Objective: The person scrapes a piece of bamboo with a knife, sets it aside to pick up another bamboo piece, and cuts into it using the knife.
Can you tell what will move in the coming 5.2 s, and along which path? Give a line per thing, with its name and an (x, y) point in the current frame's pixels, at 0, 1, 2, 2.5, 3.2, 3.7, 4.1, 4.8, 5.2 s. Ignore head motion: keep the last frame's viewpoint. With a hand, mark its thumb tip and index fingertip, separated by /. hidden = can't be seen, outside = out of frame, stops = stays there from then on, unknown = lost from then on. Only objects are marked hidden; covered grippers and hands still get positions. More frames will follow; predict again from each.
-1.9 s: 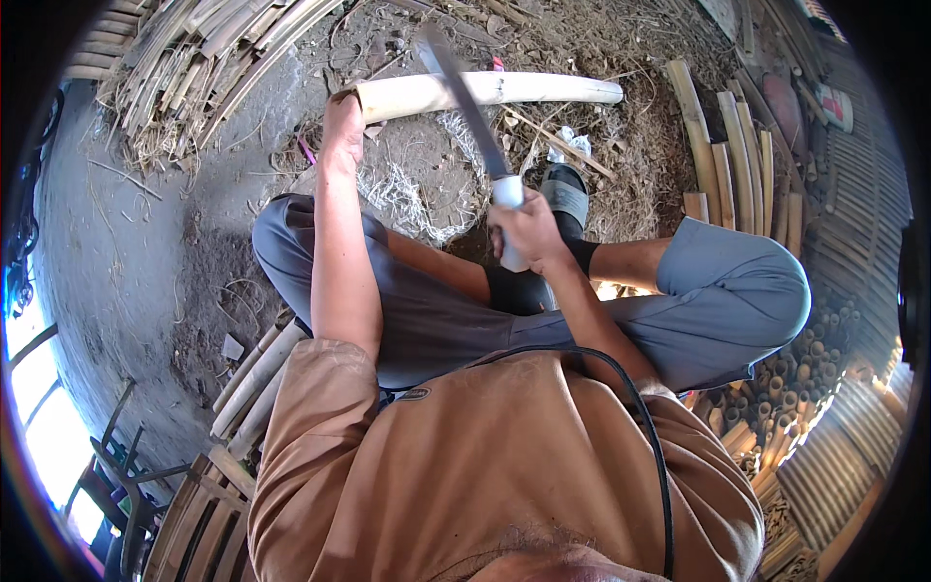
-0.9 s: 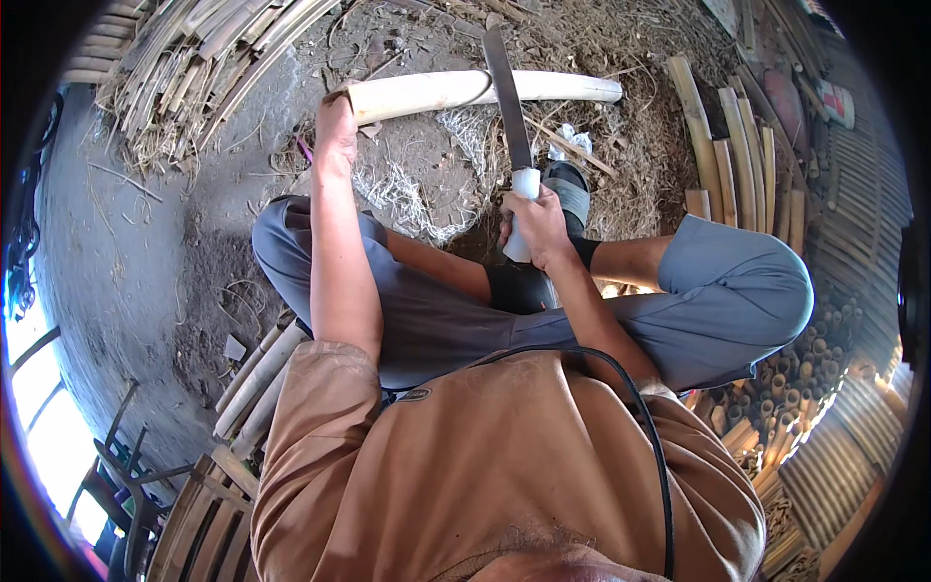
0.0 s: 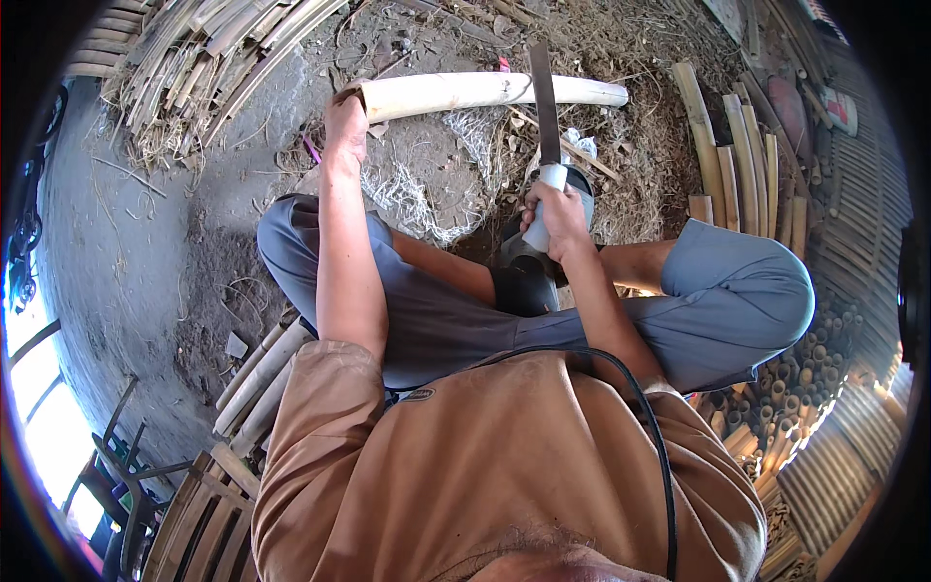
long knife with white handle: (548, 143) (536, 140) (566, 125) (837, 136) (843, 160) (727, 34) (736, 36) (726, 31) (729, 29)
pale scraped bamboo piece: (487, 89) (490, 87) (495, 92) (558, 107) hidden hidden hidden hidden hidden
greyish-brown bamboo piece: hidden hidden hidden hidden hidden (304, 505) (304, 505) (298, 518) (213, 514)
left hand: (362, 94)/(377, 82) (364, 94)/(383, 87) (387, 90)/(404, 85) (397, 87)/(430, 79) (456, 172)/(475, 150) (443, 539)/(479, 502) (329, 335)/(322, 325) (370, 436)/(345, 418) (246, 442)/(209, 453)
right hand: (527, 195)/(531, 200) (523, 198)/(526, 202) (558, 189)/(561, 192) (800, 168)/(796, 162) (808, 195)/(796, 156) (716, 77)/(711, 67) (730, 77)/(720, 64) (719, 58)/(706, 49) (713, 59)/(699, 44)

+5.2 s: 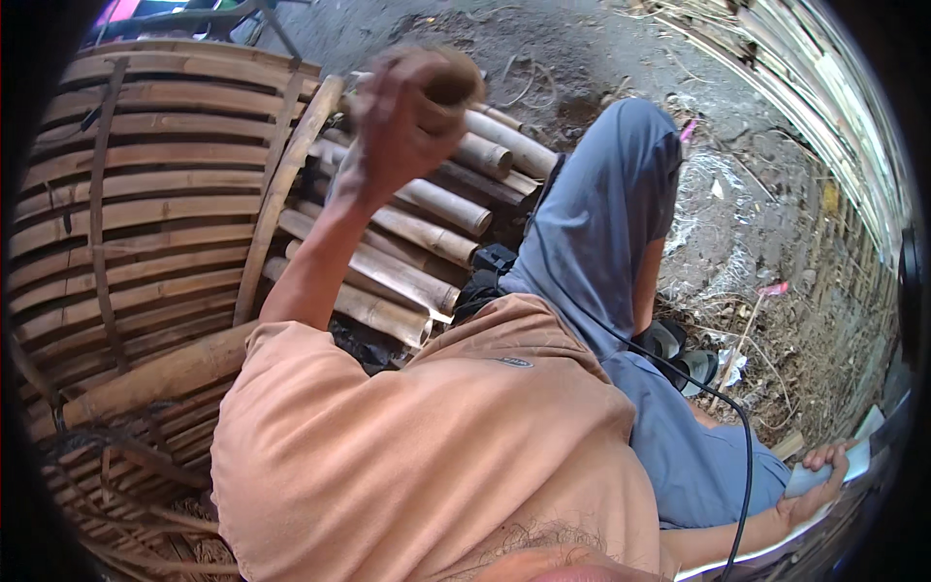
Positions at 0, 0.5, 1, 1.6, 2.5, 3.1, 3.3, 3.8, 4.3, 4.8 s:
long knife with white handle: (860, 448) (873, 390) (763, 339) (717, 309) (724, 286) (733, 330) (733, 321) (733, 334) stops
greyish-brown bamboo piece: (433, 90) outside (789, 265) (784, 214) (786, 239) (781, 236) (784, 235) (786, 243) stops
left hand: (450, 121)/(439, 75) outside (756, 170)/(724, 140) (734, 113)/(713, 86) (730, 117)/(727, 99) (730, 121)/(727, 102) (734, 125)/(734, 104) (740, 129)/(739, 107) (741, 124)/(729, 105) (730, 121)/(723, 105)
right hand: (843, 444)/(847, 433) (829, 427)/(825, 425) (724, 355)/(722, 359) (694, 324)/(718, 326) (694, 325)/(710, 329) (698, 337)/(702, 342) stops

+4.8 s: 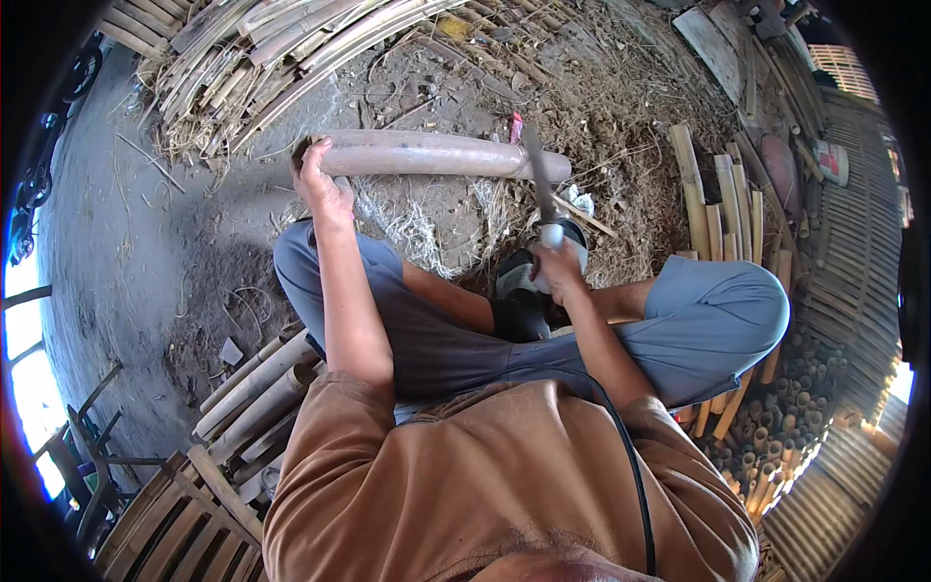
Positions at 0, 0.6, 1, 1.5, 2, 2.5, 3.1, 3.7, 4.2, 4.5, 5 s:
long knife with white handle: (545, 201) (525, 192) (555, 201) (539, 202) (535, 199) (528, 202) (489, 197) (550, 206) (554, 205) (502, 198) (500, 196)
left hand: (324, 148)/(312, 143) (326, 153)/(315, 137) (331, 159)/(320, 130) (319, 182)/(310, 132) (322, 174)/(320, 126) (325, 172)/(320, 130) (323, 172)/(329, 131) (326, 169)/(324, 129) (325, 166)/(319, 128) (323, 162)/(324, 139) (322, 159)/(320, 144)
right hand: (535, 243)/(540, 243) (522, 244)/(531, 237) (538, 245)/(551, 238) (534, 248)/(542, 240) (533, 245)/(542, 239) (530, 250)/(546, 235) (517, 256)/(529, 233) (540, 248)/(556, 235) (539, 248)/(551, 237) (519, 251)/(535, 229) (520, 252)/(537, 232)

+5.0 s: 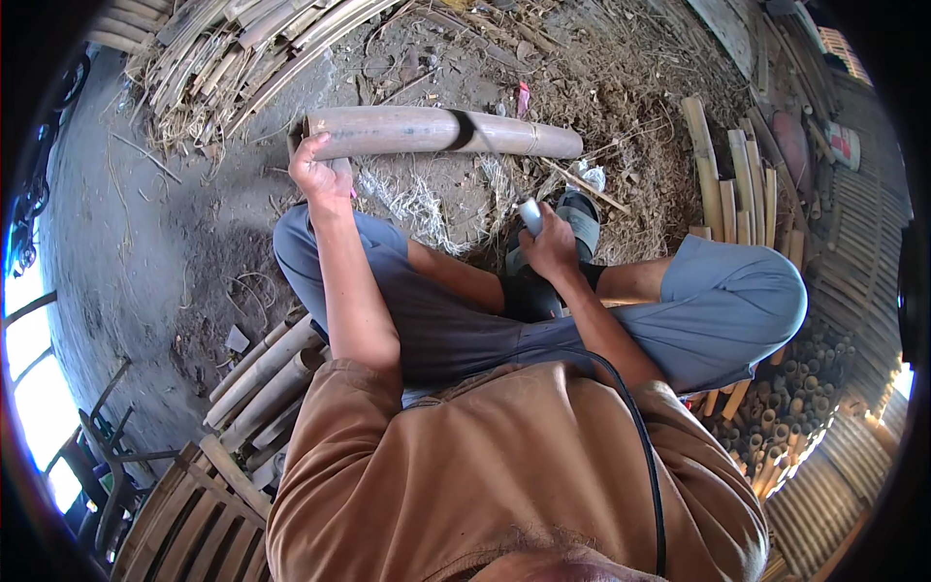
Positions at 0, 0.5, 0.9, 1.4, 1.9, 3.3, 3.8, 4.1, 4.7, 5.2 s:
long knife with white handle: (508, 172) (518, 171) (512, 171) (513, 173) (519, 173) (515, 173) (523, 175) (548, 179) (524, 176) (520, 174)

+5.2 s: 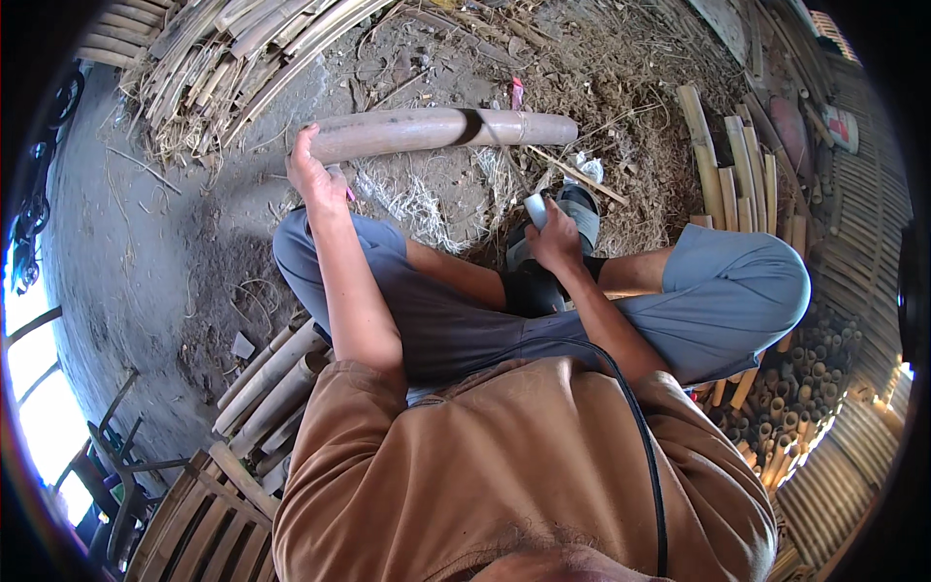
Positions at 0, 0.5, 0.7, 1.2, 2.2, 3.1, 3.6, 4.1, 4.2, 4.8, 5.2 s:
long knife with white handle: (516, 169) (527, 170) (568, 175) (569, 175) (566, 173) (528, 169) (526, 170) (527, 168) (557, 173) stops
right hand: (534, 226)/(549, 206) (538, 224)/(553, 207) (551, 222)/(562, 222) (550, 222)/(561, 223) (548, 221)/(558, 220) (535, 223)/(548, 213) (530, 224)/(545, 209) (533, 221)/(545, 209) (542, 221)/(552, 218) stops

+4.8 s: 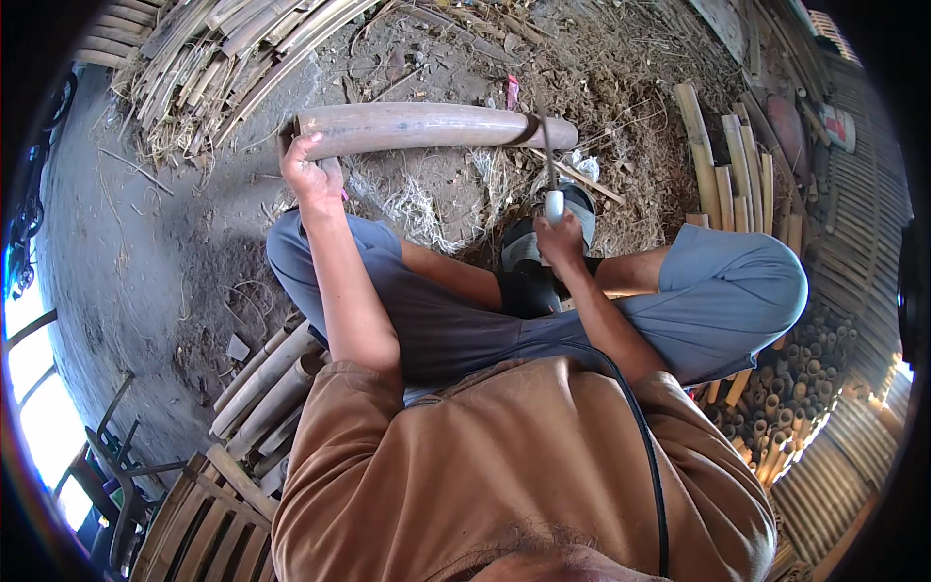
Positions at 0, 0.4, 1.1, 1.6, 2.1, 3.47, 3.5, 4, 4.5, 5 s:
long knife with white handle: (551, 170) (552, 167) (535, 166) (538, 168) (538, 168) (537, 168) (537, 168) (537, 168) (522, 166) (535, 167)
left hand: (314, 136)/(306, 120) (312, 140)/(302, 122) (309, 140)/(308, 123) (306, 139)/(307, 125) (305, 139)/(305, 126) (306, 138)/(308, 125) (306, 138)/(308, 125) (304, 138)/(304, 126) (303, 156)/(297, 116) (308, 176)/(301, 110)
right hand: (543, 220)/(555, 216) (543, 215)/(553, 215) (534, 221)/(543, 211) (536, 219)/(550, 215) (533, 221)/(550, 213) (532, 220)/(548, 214) (532, 221)/(548, 214) (533, 222)/(550, 213) (528, 218)/(539, 206) (531, 216)/(542, 207)

